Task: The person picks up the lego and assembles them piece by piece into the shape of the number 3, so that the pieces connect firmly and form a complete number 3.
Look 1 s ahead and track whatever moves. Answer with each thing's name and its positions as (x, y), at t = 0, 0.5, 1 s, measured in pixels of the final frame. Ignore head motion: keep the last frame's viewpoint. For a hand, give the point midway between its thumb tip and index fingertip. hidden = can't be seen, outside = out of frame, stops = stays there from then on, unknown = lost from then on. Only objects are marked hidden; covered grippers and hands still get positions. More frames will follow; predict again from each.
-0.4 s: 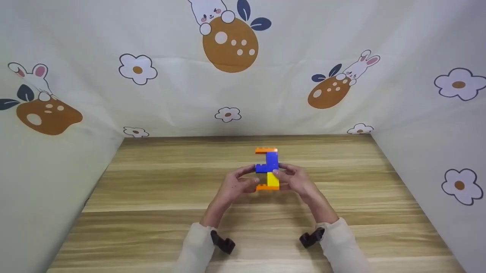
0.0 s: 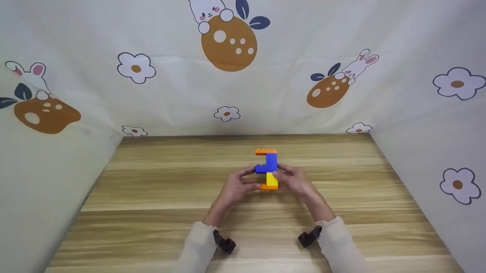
right hand: (272, 171) (269, 180) (269, 182)

